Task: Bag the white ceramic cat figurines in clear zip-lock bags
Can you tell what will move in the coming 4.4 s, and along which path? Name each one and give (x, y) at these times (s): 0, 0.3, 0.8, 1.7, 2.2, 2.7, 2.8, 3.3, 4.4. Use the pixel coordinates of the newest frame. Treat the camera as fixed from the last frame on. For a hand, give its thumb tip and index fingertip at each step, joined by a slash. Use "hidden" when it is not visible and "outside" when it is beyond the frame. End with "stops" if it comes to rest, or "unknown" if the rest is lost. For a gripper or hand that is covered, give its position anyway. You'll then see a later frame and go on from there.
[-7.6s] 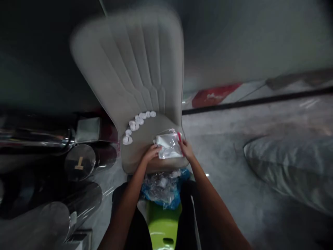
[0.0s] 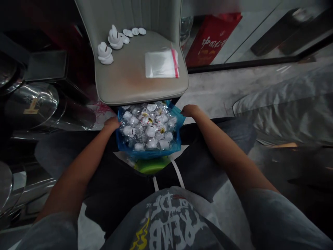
clear bag with pink strip: hidden hidden hidden hidden (153, 66) (152, 60) (151, 57) (145, 51) (139, 68)
right hand: (180, 113)/(183, 113) (186, 115)/(190, 119) (177, 119)/(184, 121) (163, 64)/(163, 60) (157, 63)/(156, 63) (163, 42)/(156, 53) (165, 39)/(154, 51) (163, 36)/(153, 48) (144, 60)/(150, 49)

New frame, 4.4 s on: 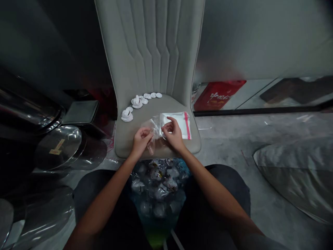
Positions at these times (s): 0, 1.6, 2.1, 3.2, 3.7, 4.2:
white ceramic cat figurine: (127, 115) (124, 116) (181, 132) (168, 143) (168, 141) (169, 140)
left hand: (155, 132)/(149, 130) (155, 141)/(155, 132) (153, 139)/(156, 135) (157, 140)/(157, 141) (158, 140)/(161, 139) (159, 142)/(164, 140)
right hand: (161, 127)/(166, 117) (122, 123)/(120, 113) (175, 136)/(179, 120) (168, 150)/(167, 137) (164, 149)/(168, 138) (169, 149)/(167, 129)

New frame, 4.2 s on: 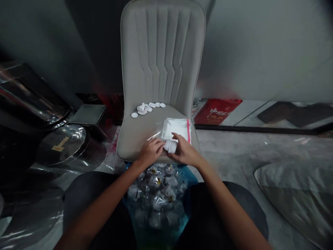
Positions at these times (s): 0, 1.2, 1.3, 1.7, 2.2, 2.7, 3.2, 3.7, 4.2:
white ceramic cat figurine: (170, 146) (161, 142) (160, 142) (160, 137) (162, 138) stops
left hand: (161, 146)/(166, 145) (159, 152)/(156, 144) (158, 154)/(155, 145) (158, 152)/(156, 145) (161, 152)/(158, 155) (160, 152)/(159, 152) (160, 151)/(158, 147) (158, 151)/(156, 146) (154, 153)/(151, 150)
right hand: (170, 154)/(169, 134) (165, 148)/(161, 141) (165, 148)/(160, 139) (164, 143)/(159, 136) (162, 152)/(158, 150) (159, 157)/(157, 155) (158, 155)/(157, 156) (159, 155)/(158, 158) (204, 129)/(193, 134)

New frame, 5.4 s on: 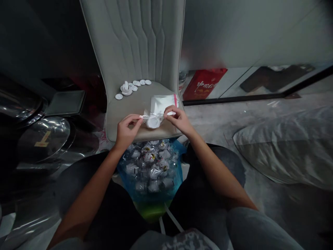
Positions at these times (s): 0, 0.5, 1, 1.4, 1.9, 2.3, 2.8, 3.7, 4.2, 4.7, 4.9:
white ceramic cat figurine: (153, 122) (150, 126) (151, 122) (150, 124) (148, 124) (149, 123) (149, 123) (150, 123) (155, 141) hidden hidden
clear bag with pink strip: (153, 119) (151, 123) (151, 120) (150, 122) (149, 121) (150, 122) (150, 121) (150, 122) (155, 138) hidden hidden
left hand: (143, 119)/(144, 120) (140, 119)/(139, 120) (139, 118)/(136, 117) (138, 117)/(134, 116) (136, 117)/(133, 114) (138, 118)/(137, 117) (138, 120)/(138, 116) (136, 119)/(139, 120) (143, 130)/(143, 131) stops
right hand: (162, 115)/(164, 116) (160, 118)/(163, 119) (163, 117)/(165, 118) (163, 113)/(165, 116) (162, 113)/(162, 114) (163, 114)/(160, 116) (161, 117)/(158, 113) (161, 116)/(161, 119) (163, 123)/(164, 128) (166, 116)/(166, 115) (166, 116)/(166, 115)

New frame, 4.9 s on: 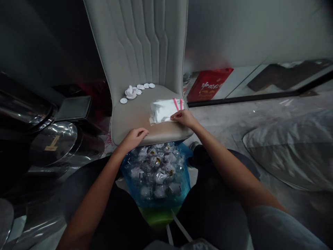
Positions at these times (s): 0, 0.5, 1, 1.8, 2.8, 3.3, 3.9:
clear bag with pink strip: (164, 111) (164, 111) (165, 111) (165, 111) (148, 119) (143, 126) (139, 127)
left hand: (148, 132)/(149, 135) (151, 135)/(153, 137) (151, 135)/(154, 138) (152, 134)/(154, 136) (143, 117)/(145, 117) (135, 124)/(129, 114) (140, 135)/(143, 132)
right hand: (171, 119)/(170, 118) (171, 118)/(170, 116) (172, 116)/(171, 117) (175, 117)/(172, 114) (158, 131)/(155, 129) (152, 114)/(152, 115) (128, 99)/(131, 95)

